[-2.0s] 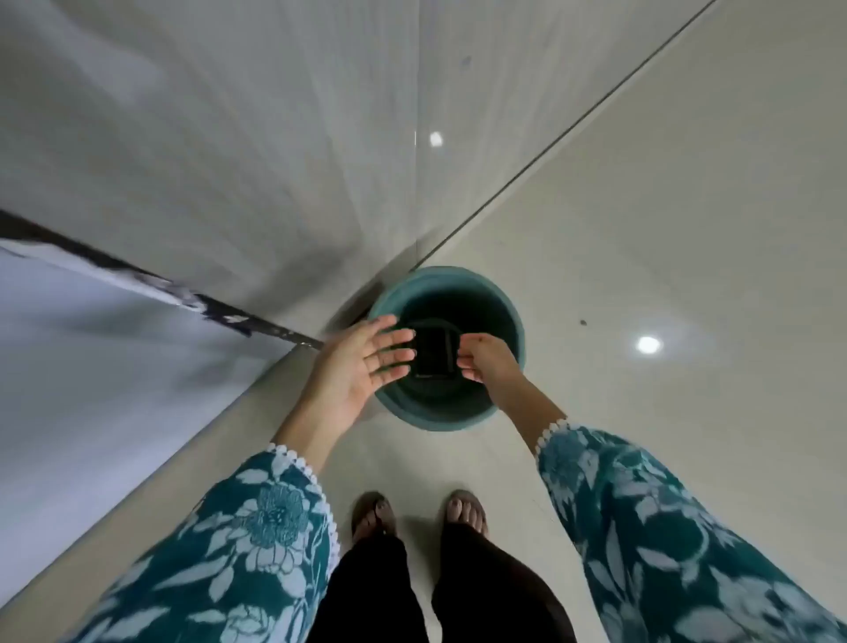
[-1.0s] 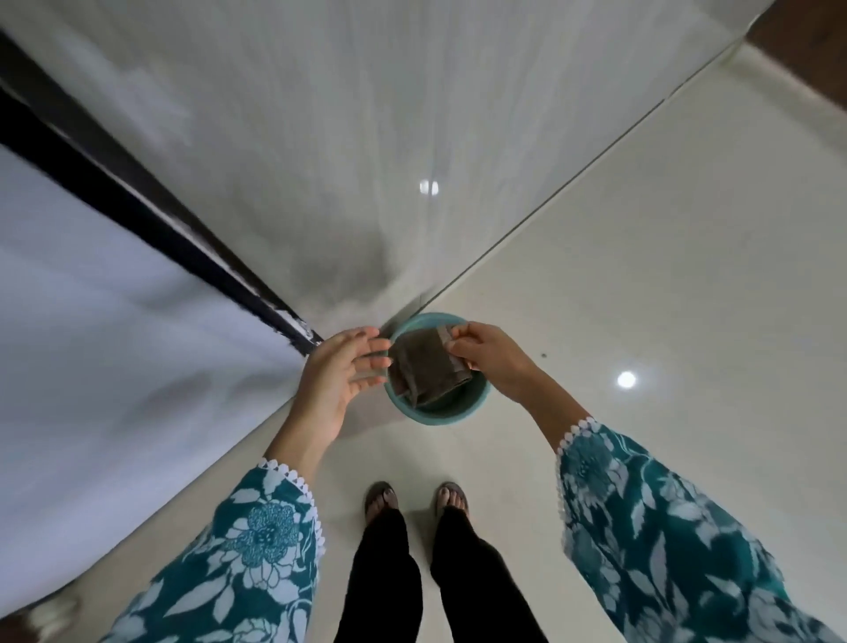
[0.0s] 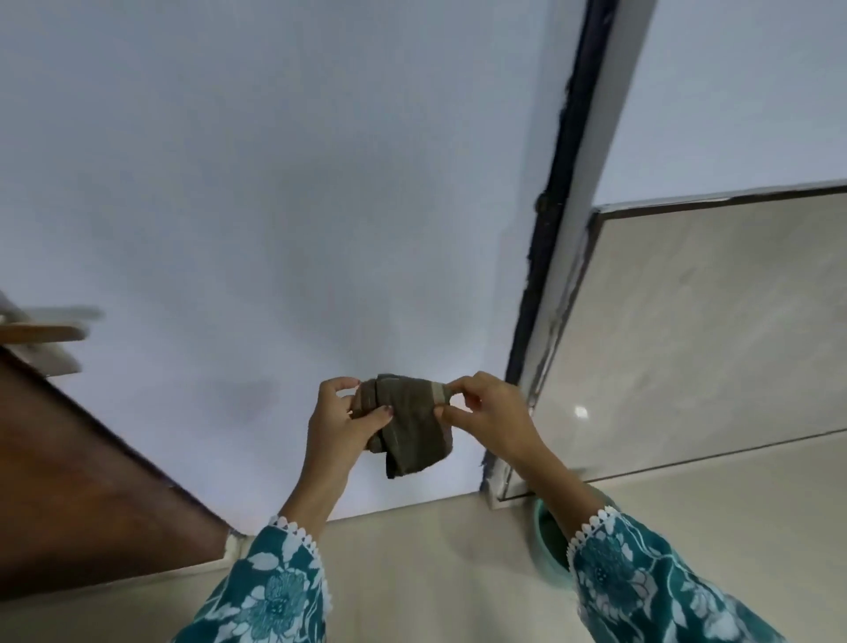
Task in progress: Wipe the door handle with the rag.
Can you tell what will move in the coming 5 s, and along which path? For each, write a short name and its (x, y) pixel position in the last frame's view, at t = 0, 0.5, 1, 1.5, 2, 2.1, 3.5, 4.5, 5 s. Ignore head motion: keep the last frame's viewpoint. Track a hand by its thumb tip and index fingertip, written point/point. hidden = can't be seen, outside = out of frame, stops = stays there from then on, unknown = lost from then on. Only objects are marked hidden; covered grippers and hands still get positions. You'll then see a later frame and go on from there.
folded brown rag: (406, 422) (209, 427) (145, 410) (121, 404) (30, 374) (10, 378) (17, 324) (43, 322) (47, 323)
left hand: (391, 408)/(360, 379) (197, 417)/(198, 400) (125, 407)/(147, 382) (97, 383)/(124, 370) outside/(54, 337) outside/(36, 338) outside outside outside
right hand: (438, 405)/(442, 394) (237, 365)/(227, 370) (164, 385)/(176, 388) (130, 374)/(142, 371) (10, 374)/(13, 335) outside (13, 335)/outside (38, 333)/(24, 316) (47, 332)/(29, 315)

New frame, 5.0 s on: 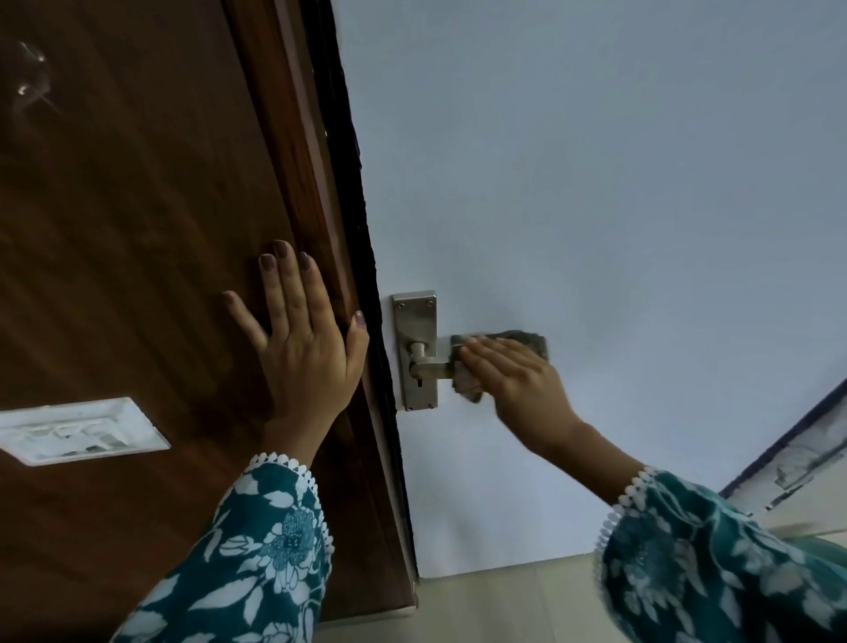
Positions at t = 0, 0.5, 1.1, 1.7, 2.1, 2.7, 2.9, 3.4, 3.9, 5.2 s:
folded brown rag: (495, 358) (441, 361) (456, 360) (466, 360) (522, 365) (537, 432) (528, 400) (501, 411) (472, 412) (403, 409)
left hand: (353, 302)/(293, 252) (355, 303)/(298, 252) (353, 305)/(298, 254) (353, 308)/(304, 256) (353, 306)/(302, 256) (356, 310)/(306, 259) (352, 308)/(302, 257) (350, 311)/(303, 260) (353, 310)/(305, 261) (354, 313)/(307, 267)
right hand: (499, 369)/(465, 348) (431, 370)/(406, 357) (452, 374)/(423, 353) (457, 375)/(433, 352) (512, 382)/(496, 351) (541, 425)/(535, 399) (536, 394)/(529, 376) (521, 401)/(510, 385) (493, 397)/(479, 381) (406, 393)/(401, 379)

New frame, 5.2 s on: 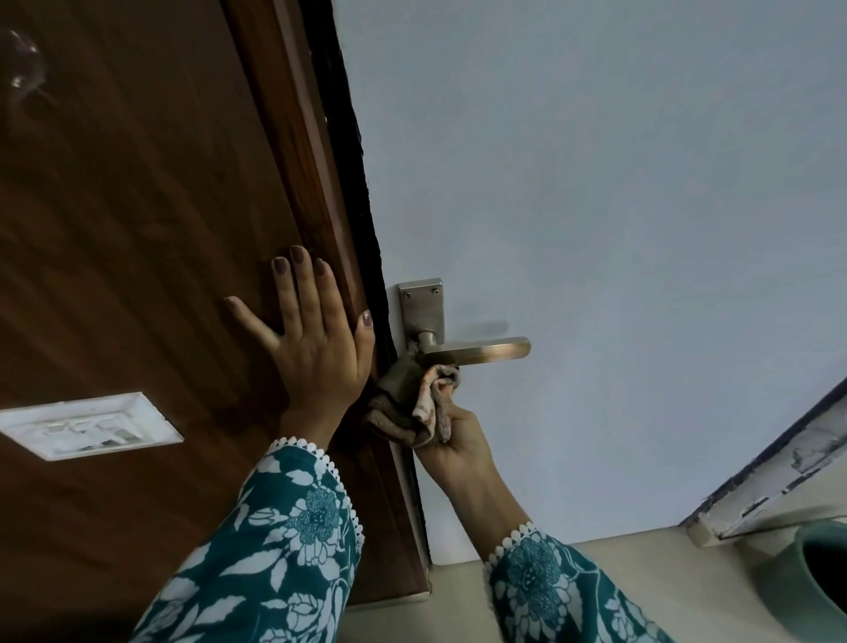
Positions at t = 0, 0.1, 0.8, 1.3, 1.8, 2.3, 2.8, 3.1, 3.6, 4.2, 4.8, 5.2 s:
folded brown rag: (412, 399) (427, 406) (510, 409) (456, 347) (470, 343) (533, 337) (468, 341) (517, 336) (508, 338) (525, 338) (475, 342) (511, 346)
right hand: (415, 383)/(410, 369) (436, 388)/(425, 373) (531, 395)/(516, 380) (436, 355)/(416, 341) (458, 356)/(430, 340) (529, 352)/(509, 327) (458, 350)/(431, 340) (504, 349)/(481, 333) (499, 353)/(478, 331) (513, 352)/(494, 330) (463, 346)/(443, 331) (515, 354)/(505, 325)

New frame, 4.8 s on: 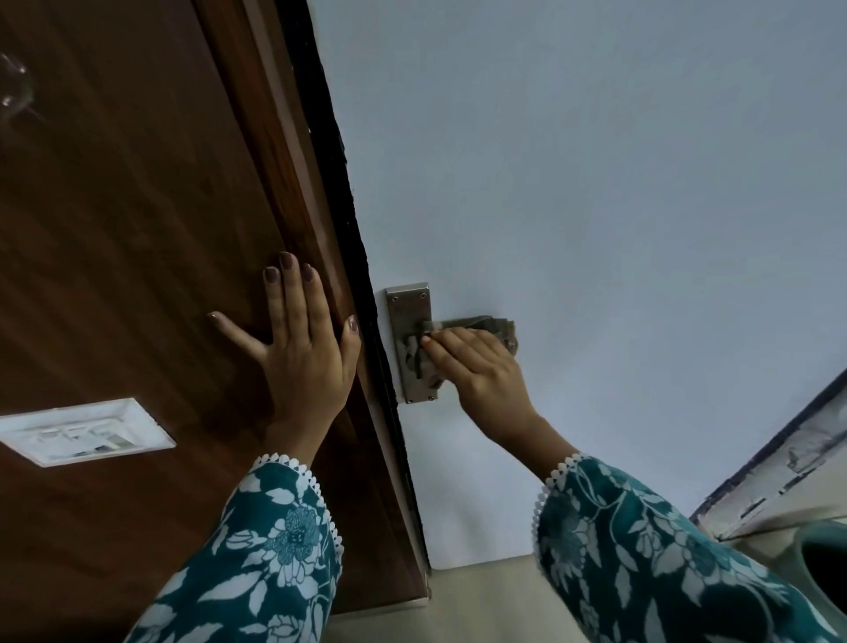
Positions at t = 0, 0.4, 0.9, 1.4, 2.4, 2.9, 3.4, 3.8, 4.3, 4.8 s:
folded brown rag: (462, 345) (498, 348) (495, 362) (457, 376) (438, 348) (452, 350) (462, 347) (475, 347) (499, 351) (555, 384)
right hand: (450, 349)/(430, 335) (502, 357)/(491, 328) (510, 353)/(509, 336) (478, 362)/(471, 348) (444, 364)/(443, 322) (442, 382)/(435, 357) (447, 374)/(446, 349) (461, 360)/(457, 341) (497, 361)/(493, 334) (551, 368)/(550, 365)

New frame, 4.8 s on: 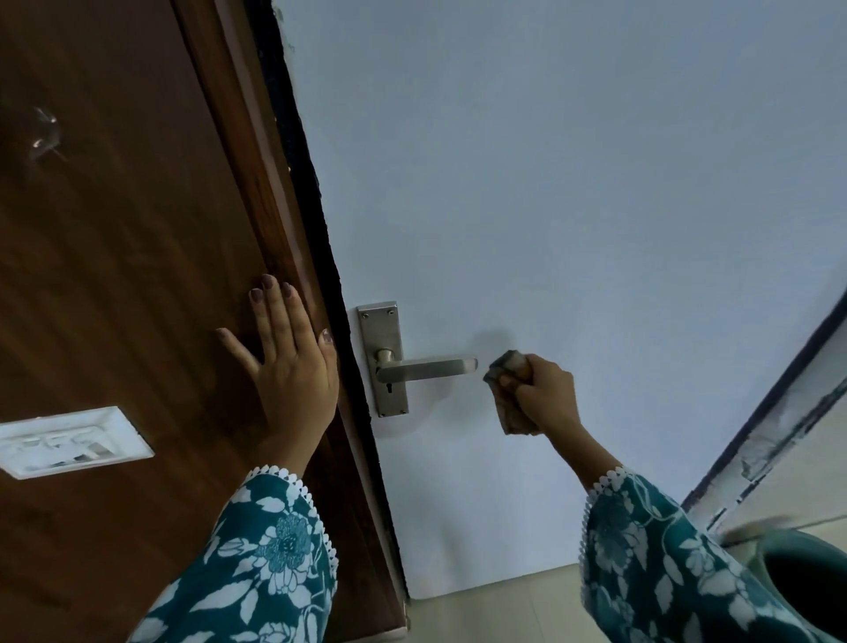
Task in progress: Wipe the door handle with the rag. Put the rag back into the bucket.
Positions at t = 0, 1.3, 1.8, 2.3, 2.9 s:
folded brown rag: (511, 391) outside outside outside (793, 593)
left hand: (318, 325)/(277, 283) outside outside (831, 518)/(829, 522) (775, 536)/(777, 535)
right hand: (506, 376)/(506, 374) outside outside outside (812, 592)/(808, 597)

